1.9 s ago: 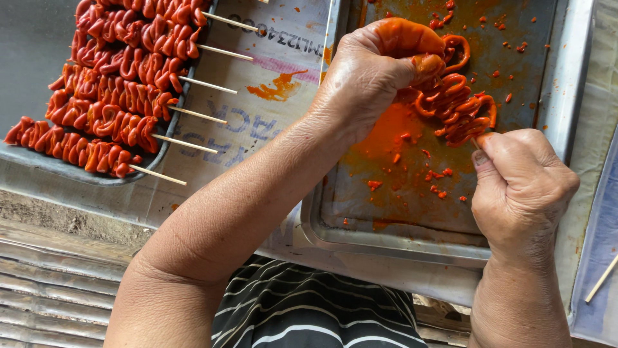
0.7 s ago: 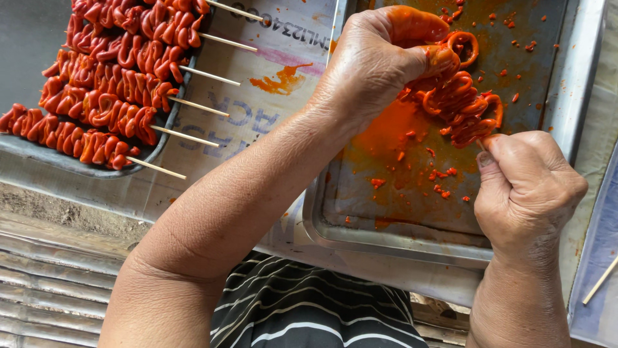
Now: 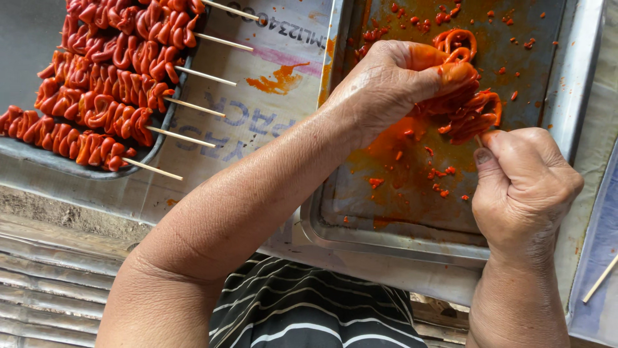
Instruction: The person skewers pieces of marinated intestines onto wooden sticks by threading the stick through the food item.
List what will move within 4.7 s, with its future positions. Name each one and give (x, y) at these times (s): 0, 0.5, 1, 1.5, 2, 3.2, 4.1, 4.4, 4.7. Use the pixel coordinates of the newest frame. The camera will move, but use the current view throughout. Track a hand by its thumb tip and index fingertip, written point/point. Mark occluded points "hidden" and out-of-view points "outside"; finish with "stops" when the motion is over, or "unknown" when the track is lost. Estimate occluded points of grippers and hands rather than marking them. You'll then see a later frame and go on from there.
left hand: (461, 69)/(464, 77) (469, 56)/(464, 53) (438, 44)/(451, 58) (444, 44)/(453, 49) (447, 46)/(449, 52) (438, 42)/(438, 31) (455, 60)/(459, 52) (459, 67)/(464, 72) (467, 80)/(467, 82)

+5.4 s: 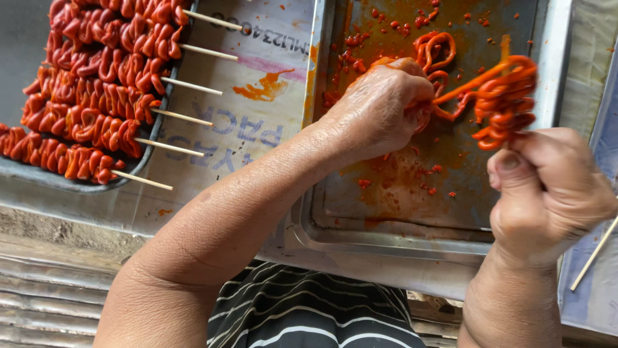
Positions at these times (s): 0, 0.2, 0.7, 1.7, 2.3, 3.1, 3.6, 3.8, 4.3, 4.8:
wooden skewer threaded with red intestine: (506, 102) (595, 105) (471, 92) (449, 101) (443, 101) (441, 100) (439, 102) (439, 103) (443, 98) (447, 99)
left hand: (422, 110)/(424, 104) (412, 77)/(419, 70) (414, 65)/(421, 57) (419, 49)/(422, 39) (426, 65)/(432, 19) (423, 44)/(422, 34) (426, 55)/(424, 42) (439, 69)/(433, 54) (417, 40)/(430, 63) (417, 41)/(431, 43)
right hand: (502, 149)/(507, 150) (558, 152)/(559, 143) (483, 136)/(487, 126) (468, 143)/(475, 136) (463, 143)/(468, 137) stops

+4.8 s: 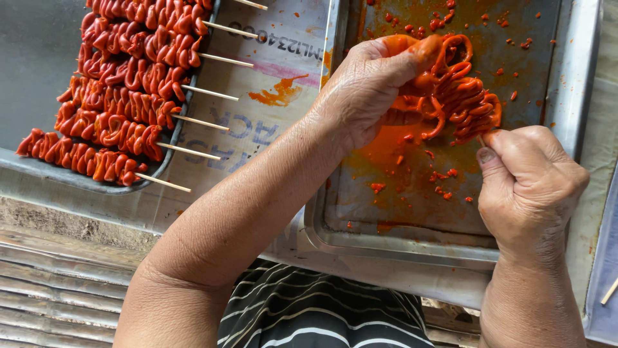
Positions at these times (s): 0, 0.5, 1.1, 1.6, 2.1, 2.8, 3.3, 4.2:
wooden skewer threaded with red intestine: (465, 102) (466, 99) (472, 105) (472, 104) (475, 102) (473, 106) (473, 88) (480, 100)
left hand: (433, 45)/(449, 47) (431, 52)/(442, 46) (436, 64)/(444, 65) (442, 60)/(446, 59) (444, 69)/(452, 65) (447, 73)/(450, 71) (473, 91)/(478, 73) (453, 72)/(455, 56)
right hand: (484, 145)/(490, 145) (485, 144)/(491, 144) (496, 145)/(497, 146) (497, 142)/(501, 147) (511, 147)/(501, 143) (505, 146)/(498, 147) (485, 142)/(489, 136) (491, 147)/(499, 143)

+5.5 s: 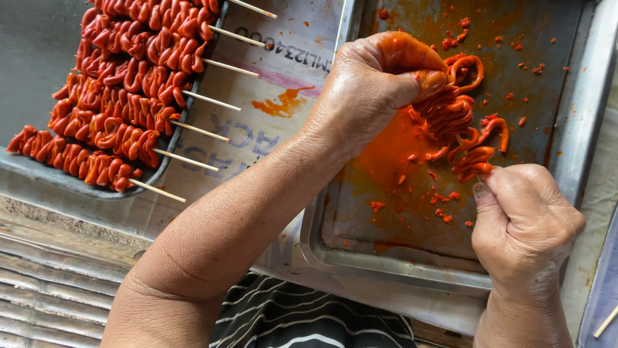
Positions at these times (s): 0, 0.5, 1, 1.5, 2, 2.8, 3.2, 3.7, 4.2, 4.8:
wooden skewer threaded with red intestine: (456, 128) (475, 112) (462, 122) (458, 124) (457, 126) (471, 130) (465, 111) (465, 108) (470, 112) (465, 119)
left hand: (439, 79)/(442, 70) (432, 72)/(420, 68) (425, 63)/(439, 64) (428, 73)/(433, 77) (439, 75)/(453, 75) (467, 98)/(476, 100) (465, 114)/(476, 90) (474, 141)/(481, 108) (456, 80)/(479, 72) (457, 83)/(473, 85)
right hand: (482, 180)/(485, 183) (486, 169)/(493, 171) (483, 174)/(491, 178) (483, 176)/(488, 183) (476, 173)/(485, 179) (480, 172)/(482, 168) (482, 171)/(481, 169) (481, 172)/(483, 170) (483, 172)/(489, 166) (477, 168)/(485, 160)

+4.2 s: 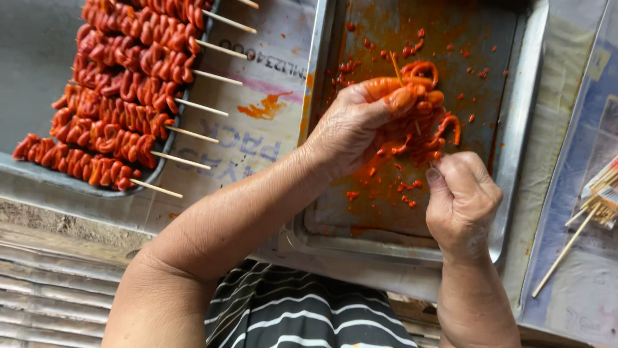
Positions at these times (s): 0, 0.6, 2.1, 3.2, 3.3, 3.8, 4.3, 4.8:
wooden skewer threaded with red intestine: (417, 118) (414, 123) (483, 109) (507, 108) (495, 113) (448, 131) (446, 135) (439, 133)
loose strand of red marinated intestine: hidden hidden (416, 102) (416, 102) (416, 102) (399, 92) (397, 95) (406, 102)
left hand: (402, 94)/(423, 86) (404, 95)/(420, 95) (406, 90)/(406, 64) (461, 86)/(461, 76) (436, 83)/(441, 72) (389, 62)/(401, 59) (391, 60)/(403, 66) (410, 73)/(414, 75)
right hand: (431, 165)/(434, 161) (427, 162)/(431, 156) (490, 159)/(490, 159) (509, 155)/(511, 153) (503, 157)/(505, 157) (467, 163)/(473, 162) (468, 169)/(471, 166) (456, 164)/(461, 163)

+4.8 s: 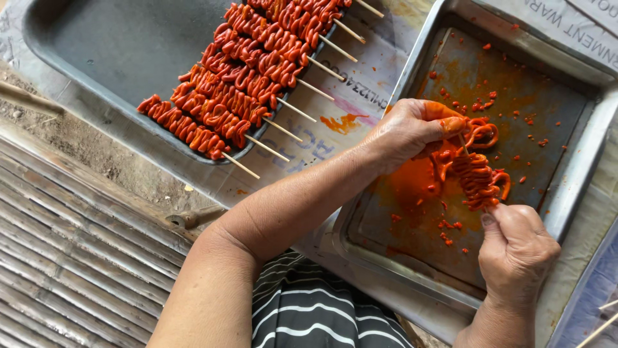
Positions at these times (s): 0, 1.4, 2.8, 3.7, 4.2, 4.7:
wooden skewer threaded with red intestine: (476, 179) (481, 183) (482, 178) (493, 177) (476, 182) (483, 182)
loose strand of red marinated intestine: (450, 145) (447, 135) (450, 128) (469, 124) (458, 121) (462, 125)
left hand: (464, 120)/(465, 123) (450, 122)/(451, 121) (454, 110)/(456, 103) (455, 118)/(460, 130) (444, 102)/(455, 107) (451, 112)/(459, 115)
right hand: (486, 211)/(491, 210) (498, 213)/(502, 215) (496, 210)/(501, 211) (499, 216)/(497, 217) (488, 217)/(492, 216) (494, 214)/(498, 213)

